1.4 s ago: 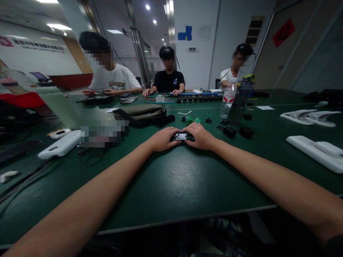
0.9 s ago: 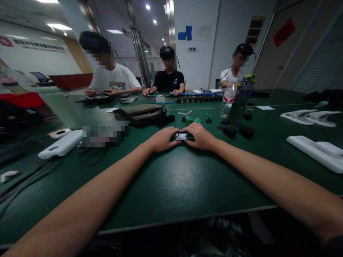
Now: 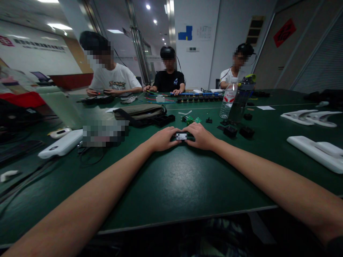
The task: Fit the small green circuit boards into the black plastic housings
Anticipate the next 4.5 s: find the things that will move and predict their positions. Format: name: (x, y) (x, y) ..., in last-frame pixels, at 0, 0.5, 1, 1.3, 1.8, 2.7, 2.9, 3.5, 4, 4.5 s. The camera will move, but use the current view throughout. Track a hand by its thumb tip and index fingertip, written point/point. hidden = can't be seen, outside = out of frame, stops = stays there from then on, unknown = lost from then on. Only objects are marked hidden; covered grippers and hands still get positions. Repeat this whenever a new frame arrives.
right hand: (186, 141)/(181, 134) (186, 141)/(181, 134) (186, 141)/(181, 134) (186, 141)/(181, 134) (186, 141)/(181, 133) (186, 141)/(181, 134) (186, 141)/(181, 133) (186, 141)/(181, 133) (190, 139)/(181, 132) (193, 136)/(188, 129)

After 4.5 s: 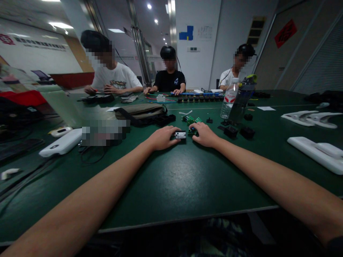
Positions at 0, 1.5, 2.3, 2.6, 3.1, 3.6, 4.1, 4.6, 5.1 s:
small green circuit board: (192, 133) (191, 133) (192, 134) (191, 132) (191, 131) (185, 134) stops
left hand: (180, 141)/(181, 132) (180, 141)/(181, 132) (179, 141)/(181, 132) (179, 140)/(180, 132) (176, 137)/(176, 128) (183, 139)/(183, 130) (182, 138)/(182, 132) (182, 138)/(180, 133) (182, 139)/(180, 133)
right hand: (193, 136)/(188, 129) (190, 137)/(187, 132) (192, 137)/(187, 131) (192, 136)/(187, 130) (191, 134)/(186, 129) (187, 138)/(181, 131) (188, 138)/(185, 132) stops

